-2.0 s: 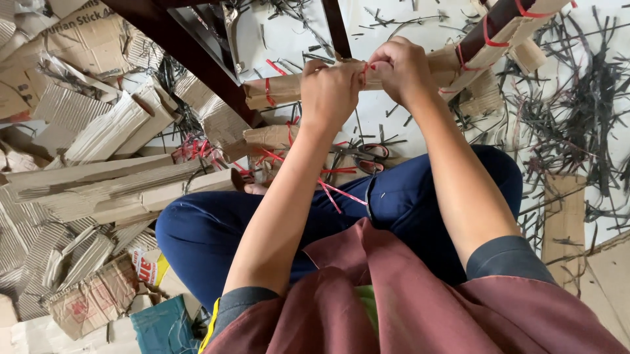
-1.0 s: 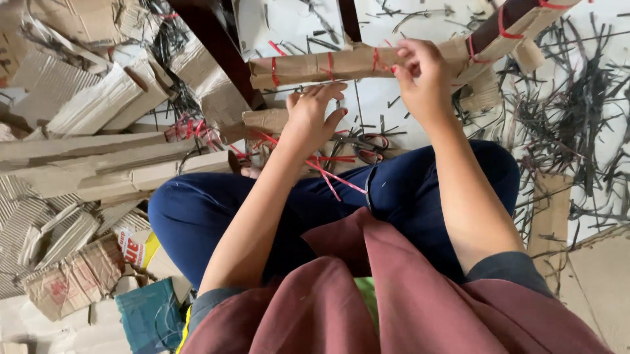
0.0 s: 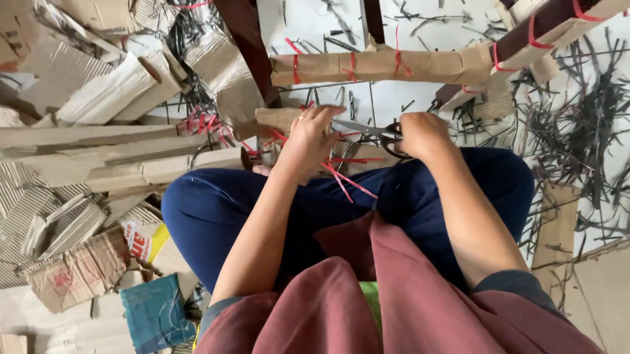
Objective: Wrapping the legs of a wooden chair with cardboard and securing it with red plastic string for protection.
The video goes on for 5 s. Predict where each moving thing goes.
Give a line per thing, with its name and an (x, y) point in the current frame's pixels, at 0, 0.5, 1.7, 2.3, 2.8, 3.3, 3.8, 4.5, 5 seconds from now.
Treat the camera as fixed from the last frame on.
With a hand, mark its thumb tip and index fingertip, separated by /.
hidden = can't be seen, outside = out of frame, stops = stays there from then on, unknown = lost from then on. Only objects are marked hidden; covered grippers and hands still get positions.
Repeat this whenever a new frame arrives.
black-handled scissors: (374, 132) (434, 109) (404, 86) (367, 125) (339, 134) (373, 123) stops
red plastic string: (399, 62) (396, 49) (383, 35) (397, 52) stops
red plastic string: (350, 182) (350, 182) (350, 182) (350, 182) (335, 171) (388, 94) (445, 75) (440, 89) (423, 98)
left hand: (337, 140)/(344, 109) (397, 61)/(406, 33) (377, 39)/(365, 23) (290, 114)/(305, 105) (331, 158)/(328, 155) (383, 100)/(386, 91) (429, 111)/(432, 102) (421, 109)/(428, 104) (412, 109)/(403, 97)
right hand: (398, 149)/(408, 136) (447, 152)/(418, 150) (421, 100)/(384, 126) (389, 150)/(396, 140) (375, 144)/(374, 137) (381, 118)/(379, 118) (433, 70)/(443, 67) (431, 73)/(439, 60) (418, 85)/(430, 67)

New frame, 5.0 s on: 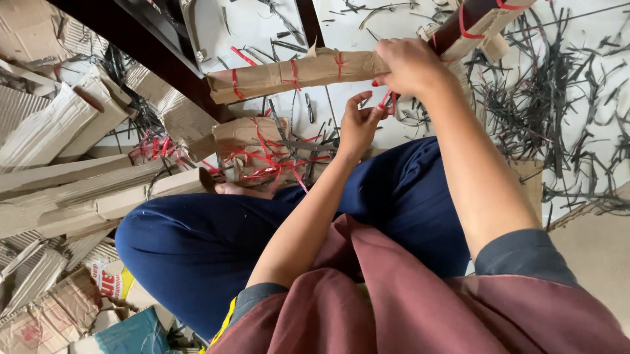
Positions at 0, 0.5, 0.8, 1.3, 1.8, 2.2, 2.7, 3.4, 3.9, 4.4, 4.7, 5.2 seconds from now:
red plastic string: (386, 99) (389, 99) (386, 98) (391, 89) (398, 67) (404, 67) (398, 66) (395, 60) (397, 66) (393, 63) (386, 55) (388, 52)
left hand: (380, 108)/(369, 96) (387, 100)/(391, 101) (383, 107)/(384, 109) (386, 105)/(388, 100) (393, 71)/(400, 68) (392, 71)/(384, 41) (390, 79)/(380, 18) (382, 81)/(379, 24) (394, 82)/(399, 67) (380, 75)/(386, 74) (382, 88)/(386, 86) (383, 48)/(383, 38)
right hand: (381, 82)/(391, 62) (379, 89)/(386, 72) (386, 86)/(387, 62) (394, 63)/(391, 59) (405, 73)/(404, 77) (408, 82)/(406, 80) (402, 67)/(406, 61) (395, 74)/(388, 65) (399, 78)/(397, 77) (404, 55)/(395, 51) (391, 29)/(381, 29) (421, 71)/(415, 49)

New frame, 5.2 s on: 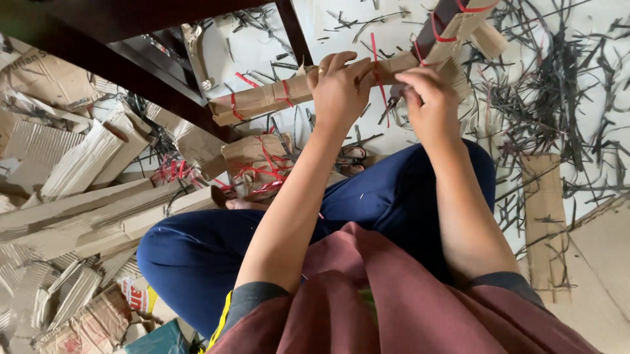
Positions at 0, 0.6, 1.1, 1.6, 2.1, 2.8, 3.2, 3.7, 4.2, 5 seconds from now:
black-handled scissors: (345, 159) (345, 159) (345, 159) (345, 159) (345, 159) (345, 159) (345, 159) (345, 159) (345, 159) (328, 161)
red plastic string: (378, 77) (370, 74) (375, 72) (373, 75) (373, 73) (380, 79) (373, 79) (381, 82) (389, 80) (401, 77)
left hand: (371, 74)/(371, 64) (363, 67)/(366, 69) (373, 82)/(372, 83) (365, 87)/(355, 28) (367, 82)/(358, 29) (378, 86)/(381, 80) (362, 69)/(360, 67) (350, 125)/(353, 125) (283, 177)/(280, 176) (285, 187)/(295, 175)
right hand: (410, 93)/(401, 74) (388, 90)/(386, 82) (381, 84)/(382, 79) (383, 73)/(394, 69) (389, 81)/(381, 70) (386, 87)/(382, 83) (399, 103)/(400, 93) (382, 111)/(389, 97) (320, 194)/(328, 195) (356, 163)/(354, 158)

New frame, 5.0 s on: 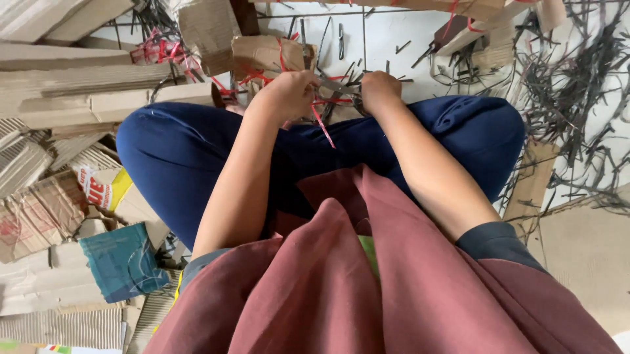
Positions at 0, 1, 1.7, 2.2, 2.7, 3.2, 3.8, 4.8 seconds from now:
black-handled scissors: (341, 89) (443, 92) (443, 100) (426, 78) (425, 68) (433, 72) (435, 80) (355, 116)
red plastic string: (453, 12) (426, 37) (422, 5) (423, 11) (428, 8) (431, 8) (443, 29) (443, 29)
left hand: (305, 95)/(317, 86) (436, 33)/(447, 29) (440, 11)/(441, 1) (419, 7)/(429, 4) (414, 8)/(422, 2) (411, 12)/(419, 4) (397, 6)/(395, 8) (215, 94)/(232, 82)
right hand: (373, 98)/(371, 93) (456, 144)/(407, 149) (496, 122)/(424, 137) (472, 94)/(409, 113) (466, 85)/(411, 103) (474, 83)/(425, 109) (470, 98)/(426, 121) (376, 114)/(378, 117)

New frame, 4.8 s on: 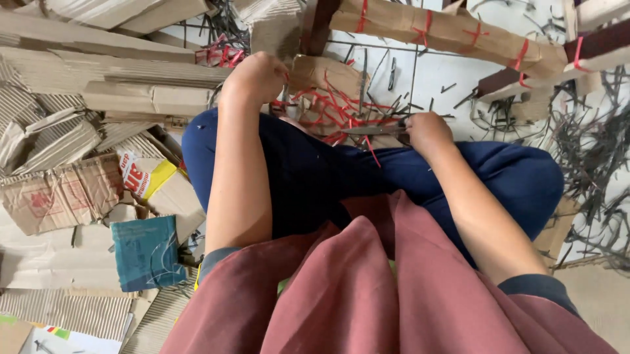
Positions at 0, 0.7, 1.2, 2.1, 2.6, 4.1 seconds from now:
long folded cardboard strip: (153, 99) (153, 99) (153, 99) (184, 73) (225, 57) (198, 50)
left hand: (269, 84)/(286, 76) (281, 96)/(284, 97) (274, 90)/(277, 90) (210, 64)/(210, 34) (223, 53)/(222, 25) (157, 52)/(145, 29)
right hand: (410, 131)/(410, 134) (306, 115)/(308, 113) (216, 80)/(216, 62) (295, 106)/(289, 94) (331, 113)/(327, 84) (269, 104)/(270, 90)

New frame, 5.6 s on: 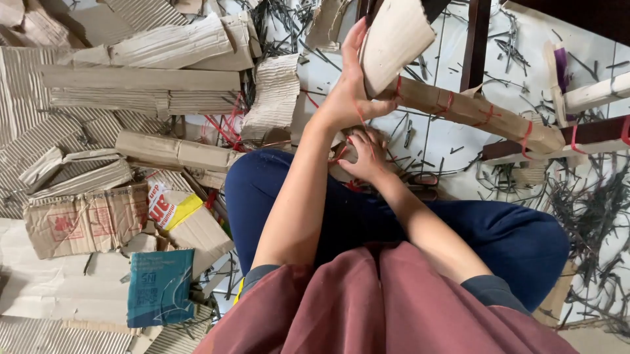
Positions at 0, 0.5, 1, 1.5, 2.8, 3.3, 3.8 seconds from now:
long folded cardboard strip: (394, 41) (398, 44) (390, 46) (378, 56) (372, 80) stops
red plastic string: hidden hidden (372, 153) (372, 153) (372, 153) (365, 146) (391, 124)
left hand: (393, 104)/(363, 22) (359, 101)/(364, 40) (372, 96)/(361, 31) (370, 97)/(354, 35) (317, 112)/(327, 116) (345, 150)/(336, 146) (384, 126)/(387, 127)
right hand: (340, 162)/(349, 140) (348, 130)/(352, 105) (426, 195)/(431, 194) (458, 267)/(481, 265) (427, 145)/(423, 129) (376, 160)/(375, 159) (395, 148)/(395, 141)

